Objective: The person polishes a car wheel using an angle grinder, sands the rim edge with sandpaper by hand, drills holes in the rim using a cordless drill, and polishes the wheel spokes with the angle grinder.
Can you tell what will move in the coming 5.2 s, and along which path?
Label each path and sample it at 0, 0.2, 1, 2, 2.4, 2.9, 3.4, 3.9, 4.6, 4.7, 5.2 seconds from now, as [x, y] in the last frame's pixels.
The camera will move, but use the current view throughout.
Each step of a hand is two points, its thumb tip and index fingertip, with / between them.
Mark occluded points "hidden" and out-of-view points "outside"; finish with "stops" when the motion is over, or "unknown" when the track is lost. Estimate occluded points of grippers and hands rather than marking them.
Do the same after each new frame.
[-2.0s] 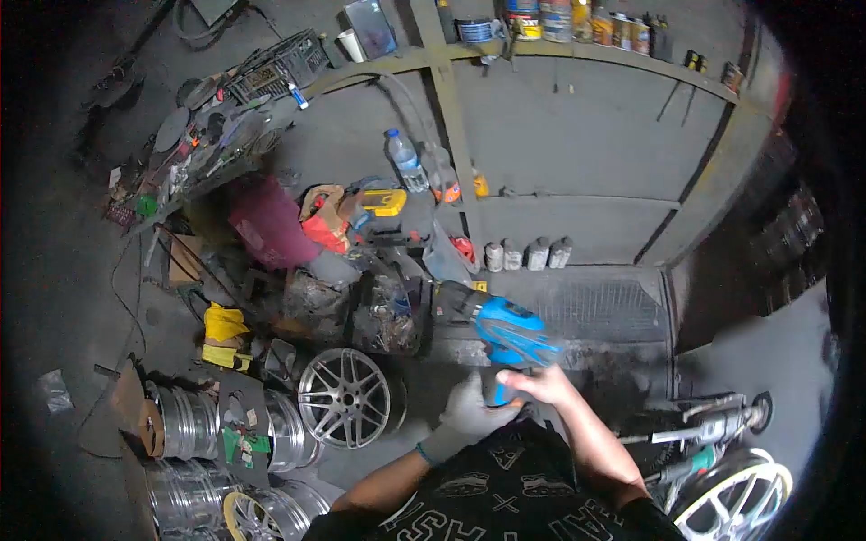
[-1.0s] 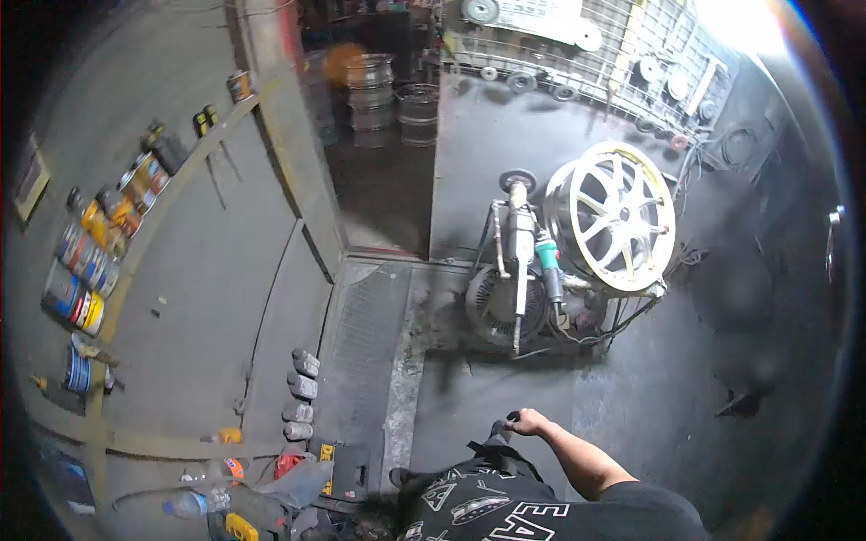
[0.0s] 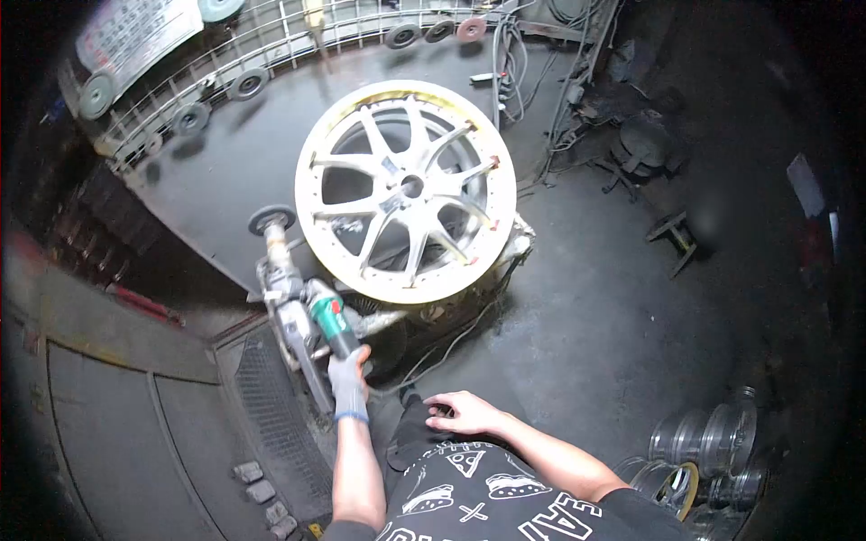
green and grey angle grinder with polishing bit: [329, 316] [337, 338] [561, 167] [538, 157] [543, 169] [546, 170] [543, 149] [538, 149] stops
left hand: [367, 352]/[356, 348] [377, 384]/[357, 367] [565, 229]/[563, 212] [516, 141]/[530, 165] [515, 165]/[527, 182] [521, 182]/[530, 194] [511, 169]/[519, 161] [520, 142]/[526, 160] [507, 153]/[514, 164] [510, 162]/[516, 173] [514, 154]/[517, 172]
right hand: [429, 426]/[428, 402] [405, 384]/[403, 358] [566, 174]/[559, 164] [549, 188]/[535, 178] [551, 192]/[535, 184] [557, 175]/[541, 179] [560, 162]/[543, 167] [549, 177]/[535, 170] [541, 175]/[530, 175] [546, 166]/[532, 163] [553, 188]/[532, 159]

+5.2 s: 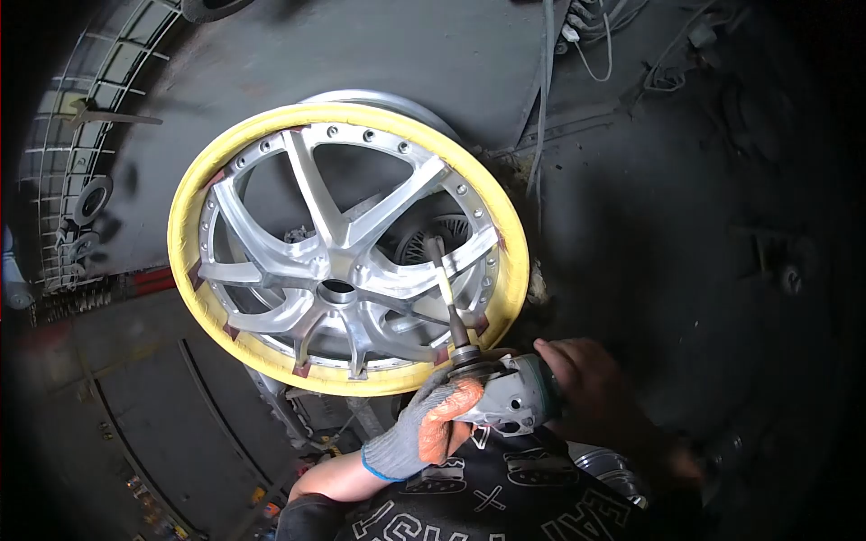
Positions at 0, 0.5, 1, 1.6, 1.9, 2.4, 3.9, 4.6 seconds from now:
green and grey angle grinder with polishing bit: [514, 394] [540, 362] [522, 382] [526, 373] [483, 397] [499, 390] [434, 403] [437, 401]
left hand: [469, 389]/[497, 358] [506, 344]/[520, 342] [483, 366]/[502, 356] [482, 351]/[502, 339] [420, 377]/[458, 356] [452, 368]/[487, 356] [387, 371]/[429, 367] [389, 365]/[426, 362]
right hand: [538, 423]/[539, 347] [558, 372]/[572, 317] [552, 388]/[558, 338] [564, 383]/[568, 330] [527, 410]/[520, 358] [539, 407]/[542, 354] [484, 430]/[483, 382] [490, 424]/[487, 373]

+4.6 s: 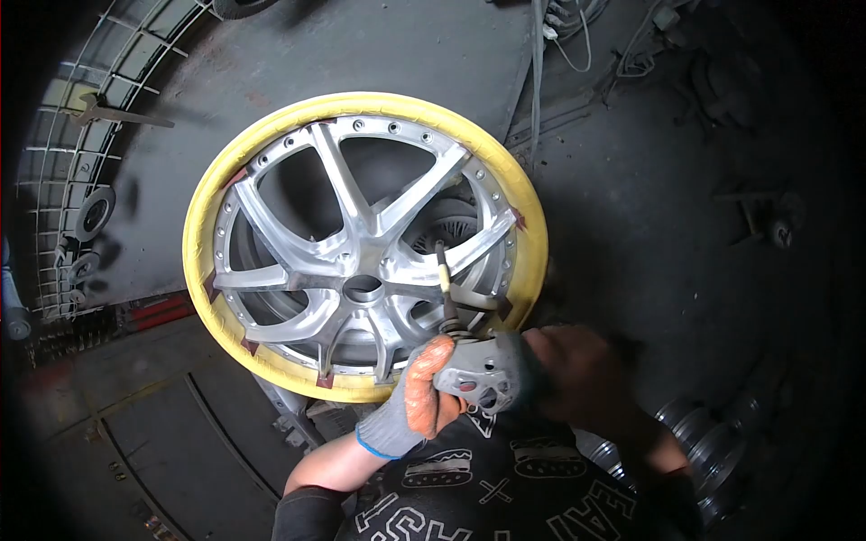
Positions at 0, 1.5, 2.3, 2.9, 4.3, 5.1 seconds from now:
green and grey angle grinder with polishing bit: [489, 372] [573, 327] [561, 335] [560, 343] [544, 351] [534, 356]
left hand: [439, 341]/[472, 335] [522, 306]/[557, 331] [516, 316]/[537, 321] [507, 327]/[540, 344] [502, 328]/[526, 335] [494, 329]/[517, 338]
right hand: [539, 390]/[533, 335] [595, 337]/[592, 280] [585, 347]/[582, 292] [594, 348]/[586, 292] [580, 357]/[571, 301] [571, 365]/[566, 309]

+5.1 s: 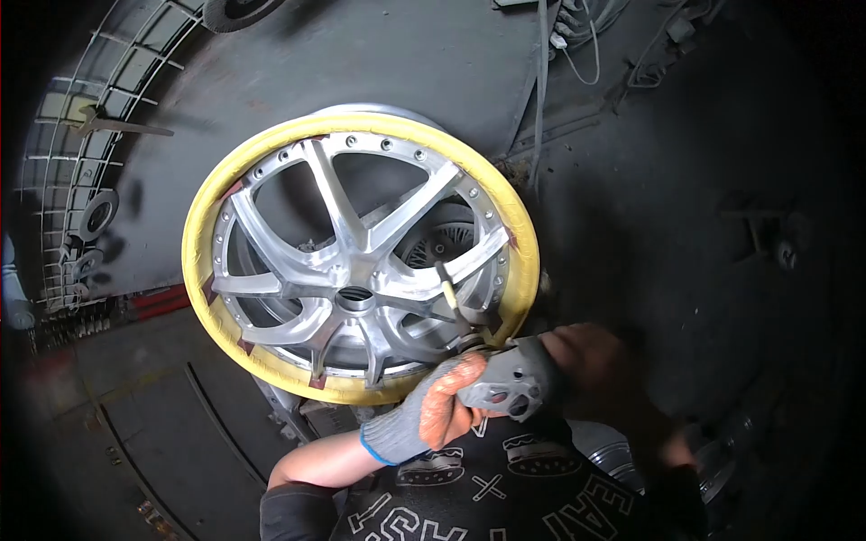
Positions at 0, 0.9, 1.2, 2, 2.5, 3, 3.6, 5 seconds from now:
green and grey angle grinder with polishing bit: [513, 380] [499, 386] [546, 354] [550, 352] [545, 363] [563, 341] [561, 345] [500, 373]
left hand: [473, 353]/[498, 361] [457, 358]/[491, 354] [498, 317]/[529, 318] [506, 338]/[555, 317] [507, 345]/[562, 324] [528, 294]/[583, 300] [524, 302]/[573, 302] [453, 320]/[498, 323]
right hand: [550, 390]/[549, 337] [543, 400]/[538, 344] [566, 377]/[576, 323] [532, 385]/[559, 341] [520, 394]/[552, 337] [544, 376]/[575, 312] [540, 382]/[567, 318] [484, 401]/[509, 333]

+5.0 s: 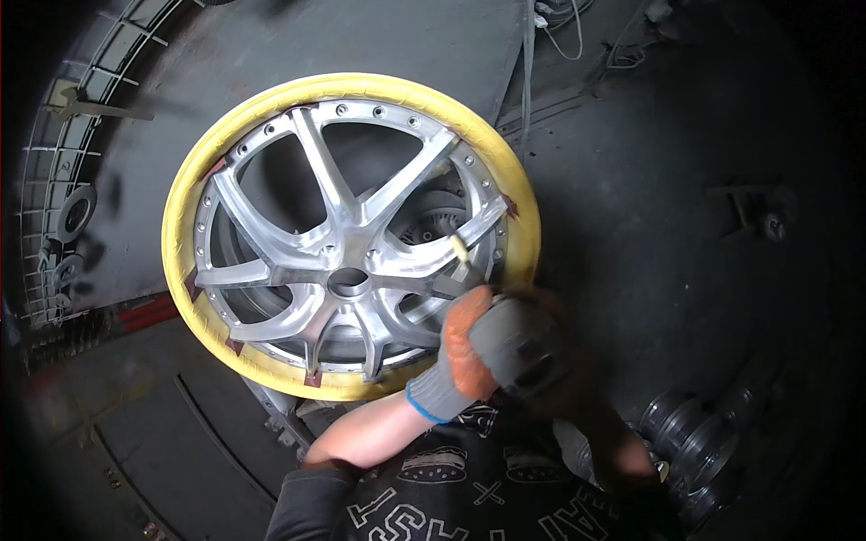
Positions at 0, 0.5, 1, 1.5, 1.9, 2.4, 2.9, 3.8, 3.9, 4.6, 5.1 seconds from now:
green and grey angle grinder with polishing bit: [517, 344] [551, 337] [538, 346] [470, 378] [508, 365] [469, 387] [498, 380] [491, 392] [503, 380] [501, 382] [486, 386]
left hand: [460, 292]/[508, 292] [523, 294]/[540, 276] [485, 295]/[524, 294] [436, 334]/[473, 334] [472, 315]/[504, 317] [441, 344]/[473, 343] [476, 355]/[502, 345] [474, 360]/[492, 352] [483, 350]/[502, 341] [465, 355]/[476, 353] [444, 367]/[458, 365]
right hand: [502, 376]/[525, 298] [539, 360]/[561, 285] [526, 374]/[542, 299] [476, 400]/[489, 329] [495, 391]/[511, 315] [479, 394]/[485, 338] [491, 388]/[499, 332] [506, 386]/[509, 339] [507, 386]/[519, 331] [491, 402]/[503, 335] [483, 406]/[493, 336]

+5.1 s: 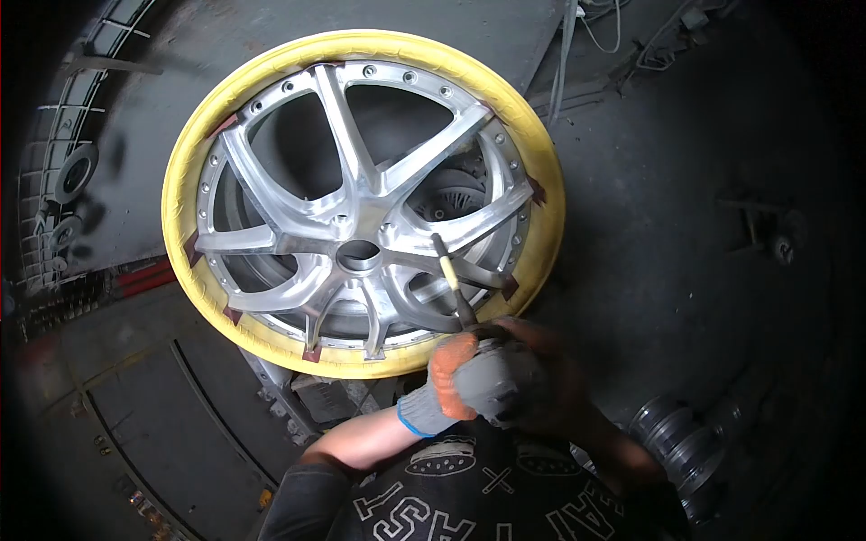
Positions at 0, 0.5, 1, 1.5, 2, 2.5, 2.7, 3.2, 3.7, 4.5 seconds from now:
green and grey angle grinder with polishing bit: [498, 379] [500, 376] [519, 370] [573, 276] [562, 201] [562, 206] [558, 193] [559, 197] [564, 200] [565, 201]
left hand: [455, 354]/[471, 354] [472, 339]/[500, 330] [477, 336]/[510, 321] [566, 290]/[583, 248] [556, 213]/[538, 182] [559, 224]/[528, 183] [557, 217]/[526, 176] [547, 200]/[536, 177] [538, 196]/[543, 177] [541, 200]/[553, 183]
right hand: [492, 399]/[512, 326] [495, 400]/[512, 325] [499, 399]/[512, 323] [585, 339]/[553, 270] [614, 239]/[551, 203] [618, 227]/[550, 204] [618, 219]/[548, 195] unknown

